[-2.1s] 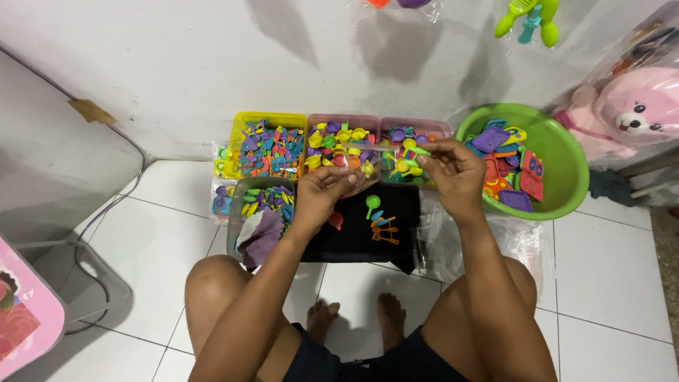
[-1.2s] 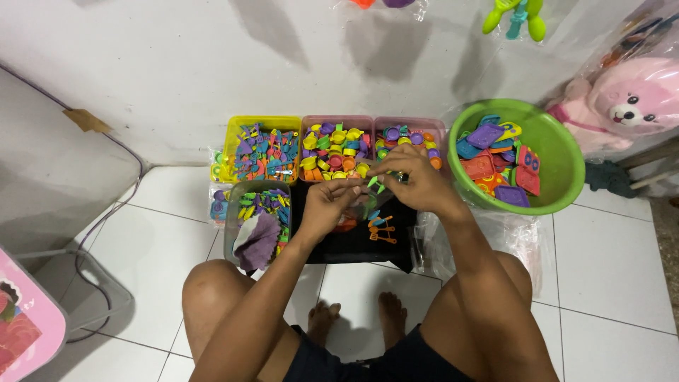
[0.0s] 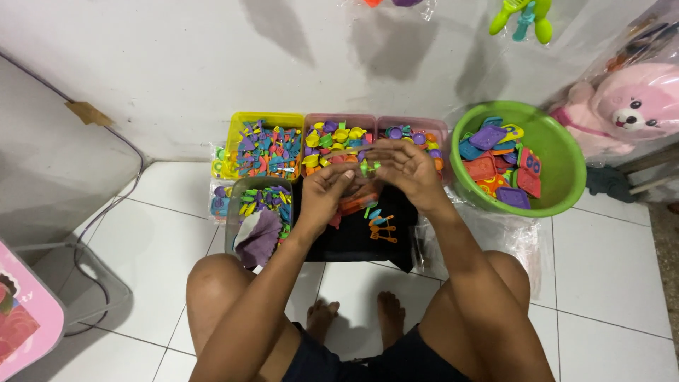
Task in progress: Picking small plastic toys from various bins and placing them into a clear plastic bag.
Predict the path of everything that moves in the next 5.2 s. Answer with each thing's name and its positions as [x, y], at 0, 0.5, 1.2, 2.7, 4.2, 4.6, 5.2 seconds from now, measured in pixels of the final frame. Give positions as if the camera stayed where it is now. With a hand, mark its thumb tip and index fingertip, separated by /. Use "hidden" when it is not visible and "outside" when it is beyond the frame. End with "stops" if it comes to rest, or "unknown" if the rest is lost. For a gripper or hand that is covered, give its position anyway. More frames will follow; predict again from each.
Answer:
clear plastic bag: [355, 180] [382, 180] [376, 189] [366, 171] [372, 173] [348, 185] [335, 176]
orange toy tray: [359, 204] [373, 207] [371, 206] [370, 200] [369, 194] [346, 204] [332, 196]
green toy cutlery piece: [369, 168] [390, 154] [370, 185] [371, 176] [370, 199] [347, 206] [334, 198]
blue toy cutlery piece: [377, 216] [377, 216] [377, 216] [377, 216] [377, 216] [377, 216] [377, 199]
left hand: [350, 174]/[355, 165] [370, 211]/[373, 186] [364, 197]/[368, 190] [362, 194]/[365, 180] [363, 188]/[359, 169] [329, 165]/[343, 157] [316, 159]/[326, 152]
right hand: [374, 172]/[378, 141] [391, 159]/[392, 152] [377, 191]/[376, 173] [376, 174]/[382, 169] [379, 166]/[378, 161] [368, 203]/[370, 184] [380, 213]/[378, 210]

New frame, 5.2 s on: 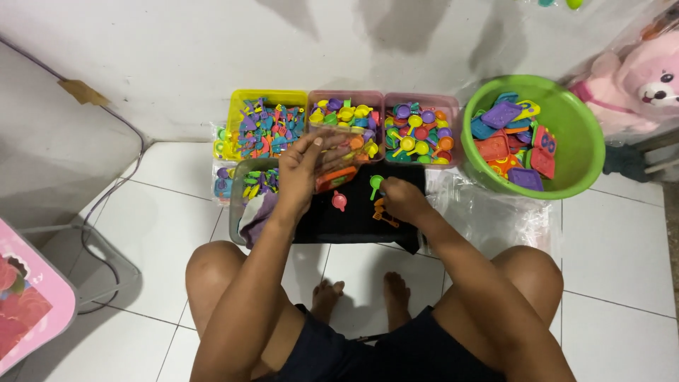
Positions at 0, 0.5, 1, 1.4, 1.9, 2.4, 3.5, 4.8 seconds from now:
clear plastic bag: [339, 157] [360, 171] [376, 168] [368, 164] [373, 190] [374, 180] [380, 156] [395, 163]
orange toy tray: [336, 178] [357, 203] [380, 192] [354, 189] [369, 214] [370, 197] [369, 193] [382, 193]
green toy cutlery piece: [338, 180] [358, 206] [363, 210] [366, 213] [371, 217] hidden hidden [383, 197]
blue toy cutlery piece: [385, 183] [384, 167] [381, 171] [423, 130] [390, 154] [384, 163] [376, 163] [393, 180]
left hand: [320, 140]/[330, 132] [349, 160]/[361, 149] [358, 157]/[366, 149] [363, 160]/[366, 151] [374, 169]/[379, 158] [373, 166]/[377, 153] [373, 184]/[357, 135] [373, 191]/[377, 179]
right hand: [387, 195]/[385, 192] [415, 148]/[388, 156] [386, 173]/[384, 165] [432, 139]/[437, 125] [397, 159]/[396, 148] [392, 164]/[391, 157] [379, 183]/[379, 170] [388, 164]/[384, 146]

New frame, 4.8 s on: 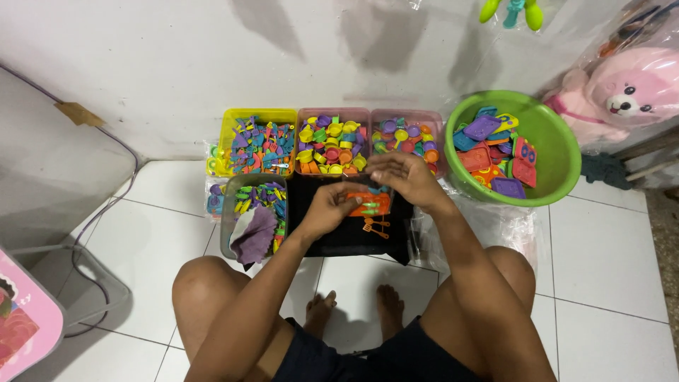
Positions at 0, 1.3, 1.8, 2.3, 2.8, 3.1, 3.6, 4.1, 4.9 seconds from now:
clear plastic bag: [380, 175] [341, 146] [345, 157] [354, 147] [351, 147] [346, 142] [367, 147] [362, 163] [357, 174]
green toy cutlery piece: [369, 208] [363, 200] [362, 201] [359, 199] [361, 199] [364, 197] stops
blue toy cutlery piece: [377, 191] [357, 177] [357, 181] [357, 178] [358, 182] [359, 180] [358, 185] stops
left hand: [359, 203]/[363, 190] [352, 187]/[354, 181] [355, 189]/[356, 182] [351, 189]/[356, 174] [350, 191]/[357, 172] [347, 197]/[355, 171] [353, 197]/[359, 170] [358, 201]/[355, 172] [354, 200]/[361, 175]
right hand: [372, 176]/[369, 159] [368, 180]/[372, 182] [365, 177]/[372, 186] [368, 181]/[371, 178] [366, 186]/[370, 178] [369, 178]/[373, 175] [367, 184]/[369, 175] [368, 182]/[370, 172] [366, 178]/[366, 178]

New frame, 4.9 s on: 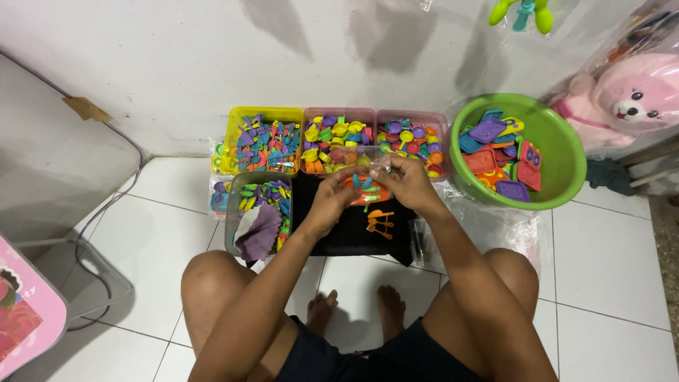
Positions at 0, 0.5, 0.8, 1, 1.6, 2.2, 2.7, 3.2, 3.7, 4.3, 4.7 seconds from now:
clear plastic bag: [361, 170] [361, 170] [360, 170] [361, 171] [358, 175] [341, 168] [309, 147] [306, 167] [347, 198] [366, 197] [368, 200]
orange toy tray: [369, 192] [367, 190] [364, 190] [365, 191] [365, 197] [361, 196] [315, 178] [312, 192] [342, 223] [351, 220] [358, 221]
blue toy cutlery piece: [362, 183] [358, 182] [359, 186] [359, 186] [361, 195] [359, 199] hidden hidden hidden hidden hidden
orange toy cutlery set: [380, 223] [380, 223] [380, 223] [380, 223] [380, 223] [380, 223] [374, 218] [382, 212] [391, 174] [406, 150] [384, 164]
left hand: [358, 195]/[365, 170] [360, 199]/[364, 166] [350, 168]/[359, 178] [351, 170]/[356, 184] [362, 186]/[362, 177] [332, 154]/[341, 138] [303, 149]/[318, 136] [308, 151]/[314, 137] [349, 180]/[357, 162] [366, 190]/[372, 178] [369, 187]/[376, 174]
right hand: [369, 173]/[370, 174] [368, 177]/[372, 175] [370, 172]/[372, 173] [373, 169]/[375, 169] [369, 174]/[373, 171] [370, 181]/[368, 174] [382, 237]/[383, 209] [393, 212]/[390, 209] [404, 176]/[407, 168] [426, 159]/[432, 157] [403, 165]/[405, 160]

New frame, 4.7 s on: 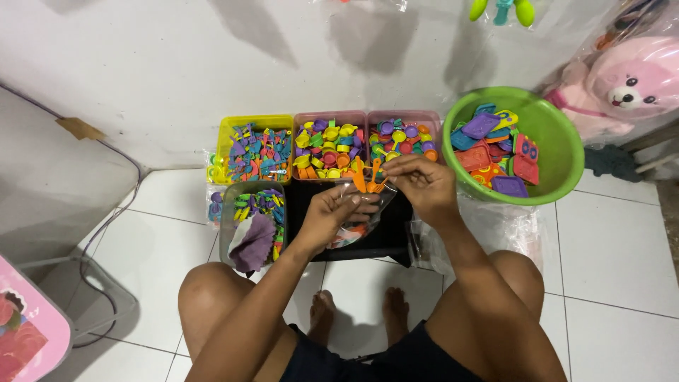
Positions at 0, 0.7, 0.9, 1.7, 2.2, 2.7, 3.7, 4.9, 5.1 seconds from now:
clear plastic bag: [356, 213] [359, 213] [354, 213] [355, 206] [334, 200] [368, 169] [338, 152] [331, 155] [334, 169]
orange toy tray: [348, 235] [348, 234] [345, 235] [347, 230] [336, 239] [350, 215] [357, 208] stops
blue toy cutlery piece: hidden hidden hidden hidden [334, 244] [348, 216] [354, 209] stops
orange toy cutlery set: [368, 177] [367, 179] [364, 183] [356, 196] [332, 225] [351, 193] [348, 182] [343, 187] [346, 189]
left hand: [357, 199]/[364, 186] [359, 202]/[361, 182] [358, 199]/[361, 182] [340, 177]/[356, 171] [303, 167]/[323, 151] [342, 213]/[341, 198] [341, 192]/[345, 201] [329, 173]/[335, 191] [334, 180]/[334, 180]
right hand: [388, 177]/[390, 172] [386, 176]/[387, 172] [382, 180]/[382, 178] [364, 208]/[384, 149] [348, 231]/[343, 216] [354, 202]/[360, 189] [357, 210]/[364, 193] stops

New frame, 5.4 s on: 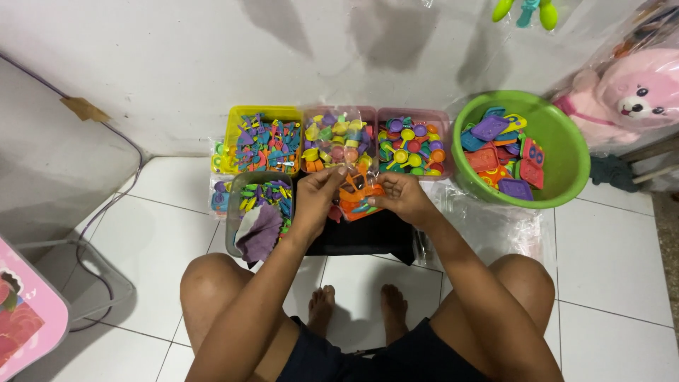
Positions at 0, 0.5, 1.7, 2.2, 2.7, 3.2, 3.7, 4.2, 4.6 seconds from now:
clear plastic bag: [348, 161] [345, 158] [380, 149] [383, 147] [374, 165] [327, 185] [308, 179] [328, 165] [358, 172]
orange toy tray: [361, 205] [358, 205] [376, 198] [382, 203] [381, 216] [331, 226] [314, 216] hidden hidden
orange toy cutlery set: [355, 185] [356, 193] [374, 190] [382, 195] [381, 209] [331, 222] [312, 212] hidden hidden
pink toy teapot: [334, 214] [334, 214] [334, 214] [334, 214] [334, 214] [337, 208] [341, 199] [346, 189] [364, 202]
left hand: [343, 169]/[346, 170] [348, 168]/[354, 177] [368, 192]/[370, 177] [358, 189]/[373, 189] [364, 201]/[370, 186] [319, 195]/[326, 180] [293, 182]/[303, 164] [332, 193]/[337, 169] [358, 201]/[361, 170]
right hand: [367, 203]/[369, 187] [364, 198]/[365, 187] [386, 175]/[384, 169] [394, 171]/[395, 166] [390, 182]/[392, 169] [359, 212]/[358, 191] [336, 222]/[330, 211] [340, 196]/[340, 183] [354, 218]/[355, 194]

